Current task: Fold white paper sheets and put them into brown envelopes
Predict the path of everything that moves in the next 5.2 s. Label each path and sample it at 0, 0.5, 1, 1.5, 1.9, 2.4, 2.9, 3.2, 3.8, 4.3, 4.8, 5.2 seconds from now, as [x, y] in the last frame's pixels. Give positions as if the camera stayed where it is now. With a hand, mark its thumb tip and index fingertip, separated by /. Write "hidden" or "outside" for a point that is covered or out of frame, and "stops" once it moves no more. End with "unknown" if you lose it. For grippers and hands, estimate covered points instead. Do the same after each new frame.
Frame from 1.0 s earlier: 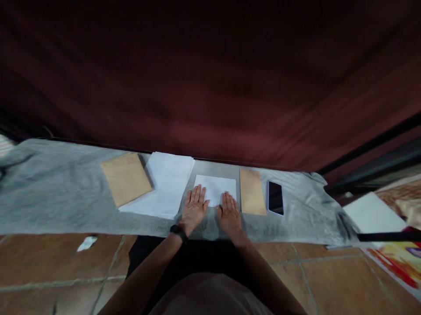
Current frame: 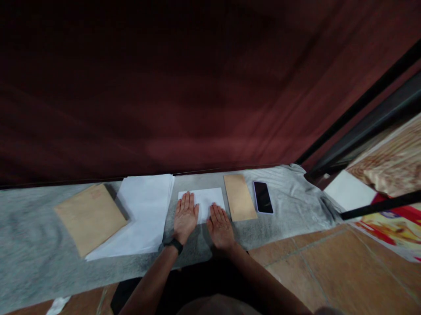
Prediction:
folded white paper sheet: [202, 206] [202, 206] [201, 206] [201, 205] [195, 202] [209, 193] [200, 216] stops
left hand: [196, 207]/[192, 195] [194, 207]/[192, 195] [184, 213]/[178, 202] [185, 212]/[182, 212] [179, 210]/[176, 210] [187, 215]/[180, 208] [183, 226]/[176, 210] [184, 230]/[179, 214] [200, 221]/[196, 206] [194, 222]/[190, 207] [204, 217]/[202, 204] [204, 221]/[202, 207]
right hand: [209, 220]/[210, 207] [202, 205]/[203, 194] [204, 205]/[208, 193] [204, 204]/[208, 193] [200, 216]/[205, 199] [218, 204]/[215, 196] [210, 236]/[205, 241] [206, 221]/[203, 211] [208, 221]/[206, 208] [198, 218]/[197, 206] [206, 218]/[204, 204] [205, 218]/[204, 204]

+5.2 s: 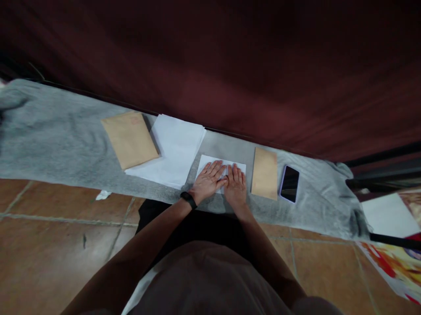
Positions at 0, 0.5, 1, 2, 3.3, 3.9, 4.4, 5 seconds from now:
folded white paper sheet: [221, 176] [220, 176] [220, 176] [222, 175] [222, 177] [224, 175] [237, 149] [223, 178]
left hand: [224, 181]/[226, 168] [220, 202]/[226, 186] [220, 206]/[224, 193] [213, 198]/[215, 179] [216, 176]/[214, 160] [215, 177]/[214, 160] [203, 175]/[203, 158] [229, 190]/[234, 181]
right hand: [226, 179]/[228, 167] [228, 178]/[228, 167] [217, 177]/[212, 168] [227, 194]/[232, 181] [237, 167]/[236, 159] [239, 172]/[237, 171] [252, 171]/[244, 160] [219, 202]/[216, 192]

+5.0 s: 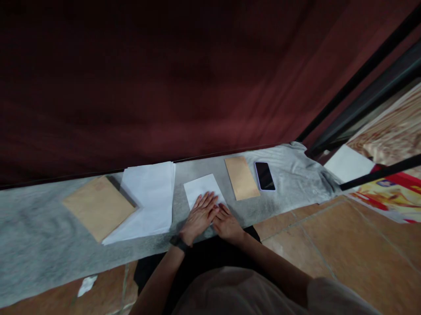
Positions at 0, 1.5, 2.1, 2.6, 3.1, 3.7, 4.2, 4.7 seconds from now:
left hand: [215, 209]/[218, 198] [190, 233]/[198, 225] [189, 217]/[190, 219] [187, 202]/[187, 203] [187, 197]/[185, 198] [187, 196]/[186, 196] [187, 195]/[185, 196] [207, 201]/[203, 190]
right hand: [212, 225]/[206, 216] [227, 221]/[217, 218] [221, 205]/[220, 209] [218, 195]/[218, 195] [216, 191]/[219, 192] [205, 198]/[203, 188] [205, 202]/[206, 188] [208, 202]/[206, 189]

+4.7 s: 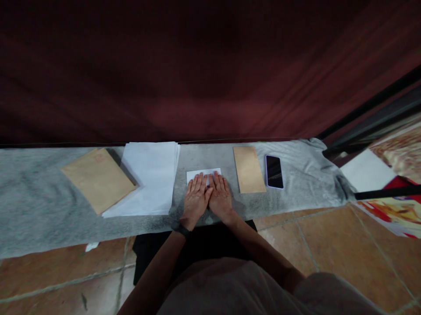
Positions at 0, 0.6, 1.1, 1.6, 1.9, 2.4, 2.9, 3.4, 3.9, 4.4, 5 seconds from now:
left hand: [210, 190]/[207, 177] [204, 191]/[200, 177] [204, 192]/[199, 178] [220, 205]/[216, 188] [214, 210]/[208, 192] [211, 209]/[207, 193] [207, 203]/[206, 189] [203, 190]/[200, 176] [203, 190]/[198, 176] [209, 191]/[208, 178] [204, 192]/[199, 178]
right hand: [210, 190]/[210, 176] [221, 188]/[222, 175] [216, 198]/[218, 184] [221, 199]/[220, 185] [220, 199]/[220, 185] [211, 197]/[208, 185] [211, 195]/[211, 182] [215, 192]/[216, 180] [211, 188]/[211, 176] [215, 188]/[216, 175] [210, 191]/[209, 179]

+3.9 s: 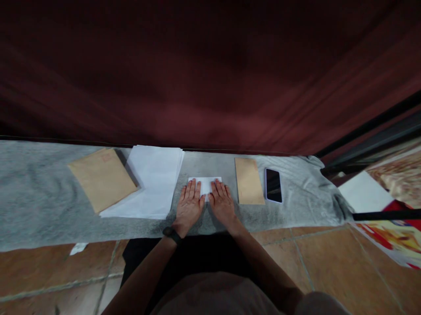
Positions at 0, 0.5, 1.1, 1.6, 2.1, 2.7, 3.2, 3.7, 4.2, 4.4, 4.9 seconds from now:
left hand: [203, 197]/[199, 183] [209, 199]/[209, 185] [203, 200]/[200, 185] [199, 199]/[194, 184] [205, 208]/[207, 195] [206, 208]/[207, 193] [201, 205]/[203, 193] [193, 203]/[202, 199] [197, 197]/[192, 189] [200, 203]/[194, 188] [193, 191]/[203, 183]
right hand: [211, 195]/[212, 183] [215, 196]/[217, 183] [210, 199]/[210, 186] [216, 205]/[221, 190] [216, 204]/[221, 189] [216, 203]/[221, 189] [205, 206]/[209, 193] [207, 206]/[209, 193] [215, 194]/[212, 194] [217, 199]/[217, 196] [225, 199]/[226, 190]

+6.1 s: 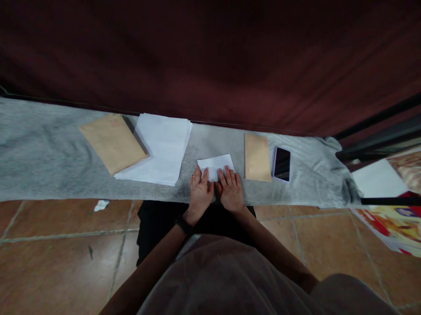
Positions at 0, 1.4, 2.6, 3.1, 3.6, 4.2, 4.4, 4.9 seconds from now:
folded white paper sheet: [216, 169] [215, 167] [216, 178] [216, 181] [215, 182] [216, 181] [215, 176] [217, 172]
left hand: [210, 183]/[208, 170] [202, 170]/[200, 159] [198, 194]/[209, 188] [193, 200]/[208, 189] [192, 198]/[207, 192] [195, 198]/[207, 193] [199, 193]/[205, 189] [201, 178]/[200, 181]
right hand: [217, 184]/[220, 171] [217, 183]/[219, 169] [234, 188]/[228, 179] [235, 199]/[222, 191] [233, 199]/[224, 192] [236, 196]/[227, 190] [234, 191]/[228, 188] [234, 181]/[238, 170]

